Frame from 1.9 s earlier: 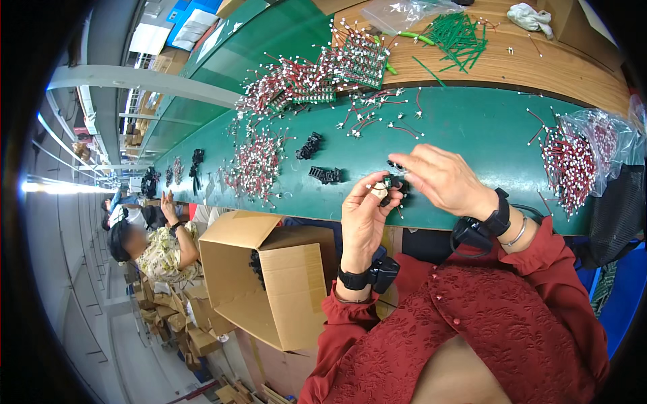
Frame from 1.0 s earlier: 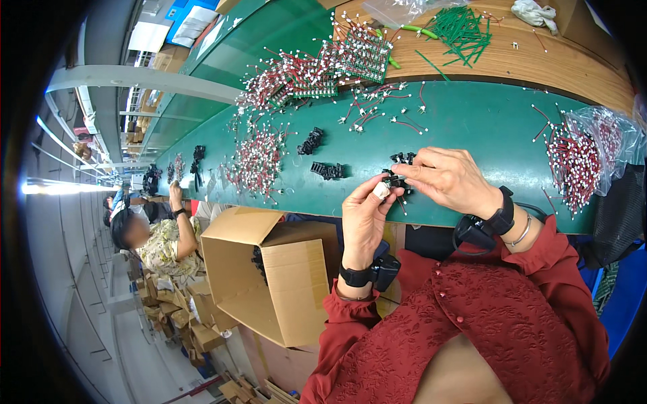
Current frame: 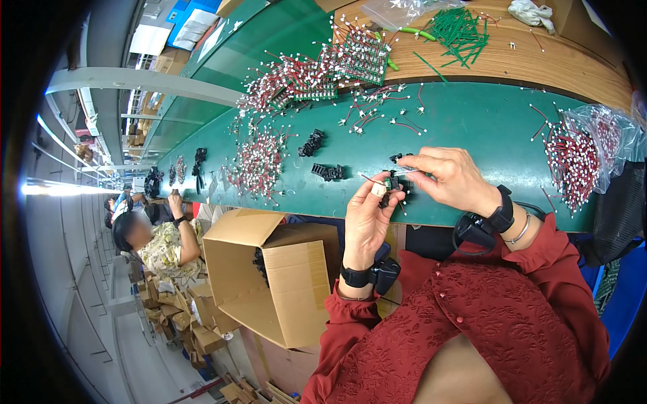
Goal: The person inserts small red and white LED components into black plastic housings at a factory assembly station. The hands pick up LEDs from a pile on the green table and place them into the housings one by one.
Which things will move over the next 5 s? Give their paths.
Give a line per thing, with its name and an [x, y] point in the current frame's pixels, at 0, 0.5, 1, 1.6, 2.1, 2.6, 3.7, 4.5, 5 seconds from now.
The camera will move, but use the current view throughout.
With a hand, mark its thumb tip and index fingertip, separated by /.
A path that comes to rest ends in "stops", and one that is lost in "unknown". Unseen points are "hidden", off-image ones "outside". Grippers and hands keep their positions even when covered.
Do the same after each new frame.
metal tweezers: [410, 171] [420, 177] [426, 173] [437, 159] [437, 145] [439, 194] [437, 170] [433, 180] [434, 181]
black housing with wired LED board: [390, 183] [400, 186] [402, 189] [407, 196] [407, 201] [405, 197] [403, 186] [403, 187] [405, 192]
left hand: [378, 187]/[384, 173] [398, 190]/[398, 173] [403, 196]/[402, 174] [396, 200]/[403, 182] [392, 203]/[406, 186] [392, 195]/[404, 187] [405, 201]/[392, 177] [404, 200]/[392, 179] [406, 203]/[398, 180]
right hand: [414, 176]/[407, 164] [411, 187]/[407, 176] [415, 186]/[410, 175] [419, 187]/[400, 148] [419, 170]/[407, 146] [418, 191]/[410, 184] [418, 182]/[414, 175] [419, 188]/[417, 183] [417, 192]/[416, 187]

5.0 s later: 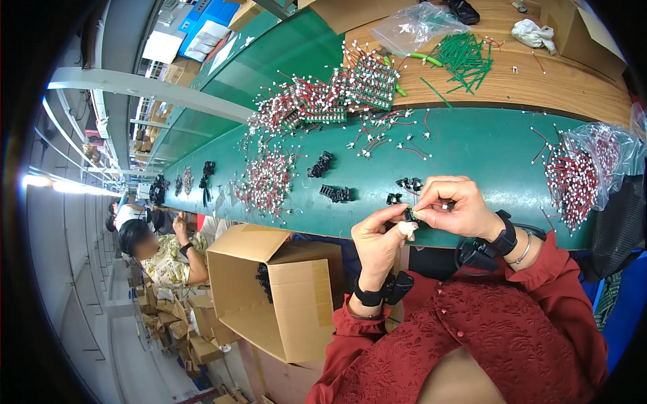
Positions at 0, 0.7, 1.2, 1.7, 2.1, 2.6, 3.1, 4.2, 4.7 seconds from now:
metal tweezers: [438, 205] [424, 192] [415, 184] [409, 200] [411, 200] [420, 190] [416, 196] [411, 209] [407, 202]
black housing with wired LED board: [409, 215] [389, 205] [396, 209] [397, 206] [398, 207] [399, 209] [401, 211] [399, 214] [370, 199]
left hand: [410, 226]/[403, 203] [383, 212]/[384, 199] [391, 213]/[394, 201] [393, 212]/[395, 201] [393, 213]/[395, 202] [393, 214]/[396, 203] [395, 215]/[398, 205] [393, 219]/[394, 208] [367, 202]/[367, 197]
right hand: [421, 215]/[421, 210] [434, 175]/[424, 173] [422, 191]/[413, 174] [419, 207]/[412, 197] [422, 203]/[408, 195] [425, 200]/[412, 194] [424, 205]/[409, 200] [417, 211]/[409, 202] [418, 207]/[411, 198]

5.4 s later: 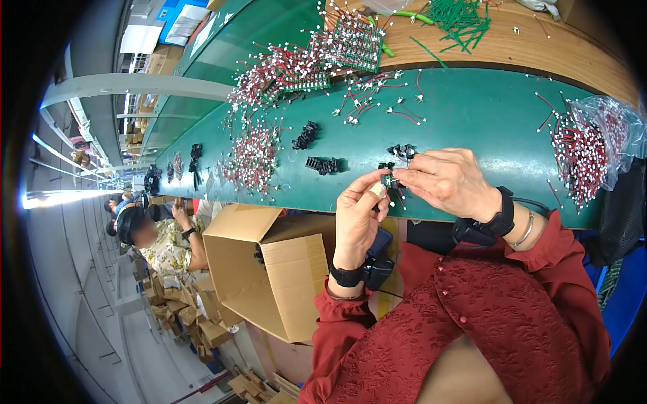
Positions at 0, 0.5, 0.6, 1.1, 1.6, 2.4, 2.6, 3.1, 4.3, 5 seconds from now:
metal tweezers: [402, 178] [407, 180] [406, 179] [409, 177] [412, 175] [412, 173] [418, 139] [429, 132] [430, 120] [433, 149]
black housing with wired LED board: [387, 182] [387, 184] [387, 184] [387, 183] [388, 180] [389, 178] [354, 169] hidden hidden hidden
black plastic housing: hidden hidden hidden hidden hidden hidden hidden hidden [398, 199] [385, 166]
small LED board with red wire: hidden hidden hidden hidden hidden hidden hidden hidden [405, 194] [391, 159]
left hand: [380, 186]/[385, 171] [383, 190]/[384, 177] [382, 189]/[383, 178] [383, 188]/[381, 177] [387, 185]/[384, 175] [387, 182]/[384, 171] [351, 176]/[349, 165] [360, 166]/[358, 150] [402, 204]/[403, 176] [372, 159]/[383, 146]
right hand: [414, 183]/[404, 174] [412, 186]/[404, 179] [411, 185]/[405, 178] [414, 187]/[404, 177] [414, 186]/[402, 177] [410, 183]/[404, 174] [421, 150]/[420, 142] [425, 138]/[428, 132] [431, 127]/[433, 121] [424, 167]/[424, 162]

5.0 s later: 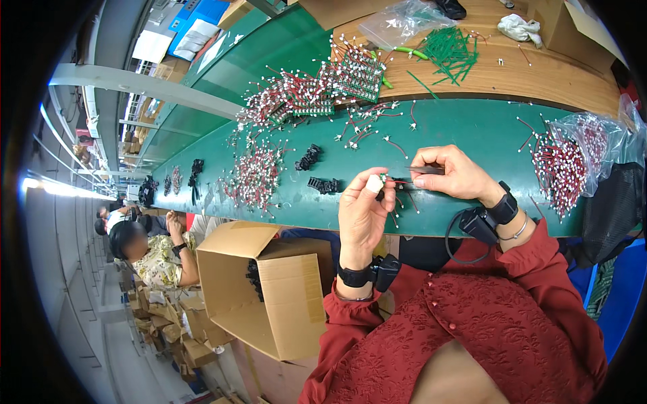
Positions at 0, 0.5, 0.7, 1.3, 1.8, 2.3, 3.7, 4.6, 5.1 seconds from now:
metal tweezers: [425, 170] [426, 169] [431, 169] [431, 148] [429, 162] [431, 168] [428, 168] [420, 185] [416, 192]
black plastic housing: [382, 185] [396, 186] [398, 186] [398, 192] [394, 192] [398, 188] [395, 183] [395, 194] [396, 200]
small LED board with red wire: [387, 179] [400, 183] [402, 181] [409, 161] [409, 173] [405, 188] [403, 177] [399, 191] [399, 199]
left hand: [371, 178]/[380, 167] [383, 186]/[388, 178] [389, 183]/[394, 176] [398, 200]/[399, 160] [399, 197]/[393, 171] [385, 187]/[396, 177] [397, 196]/[372, 163] [394, 206]/[382, 171] [396, 210]/[384, 178]
right hand: [416, 186]/[416, 182] [410, 186]/[405, 173] [411, 187]/[405, 175] [419, 161]/[417, 159] [418, 171]/[414, 168] [413, 185]/[408, 180] [408, 176]/[406, 173] [411, 195]/[406, 187] [409, 201]/[404, 194]

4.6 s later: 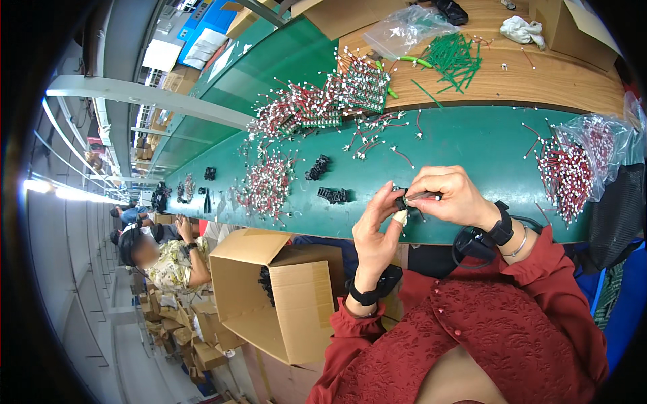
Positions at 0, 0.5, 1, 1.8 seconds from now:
metal tweezers: [426, 195] [422, 202] [429, 190] [400, 193]
black plastic housing: [401, 204] [403, 210] [402, 196] [388, 200]
small LED board with red wire: [405, 201] [406, 209] [406, 196] [391, 199]
left hand: [401, 215]/[388, 182] [403, 219]/[390, 188] [401, 208]/[395, 188] [379, 209]/[380, 197]
right hand: [417, 205]/[411, 196] [415, 211]/[410, 204] [414, 201]/[411, 193] [414, 196]/[403, 183]

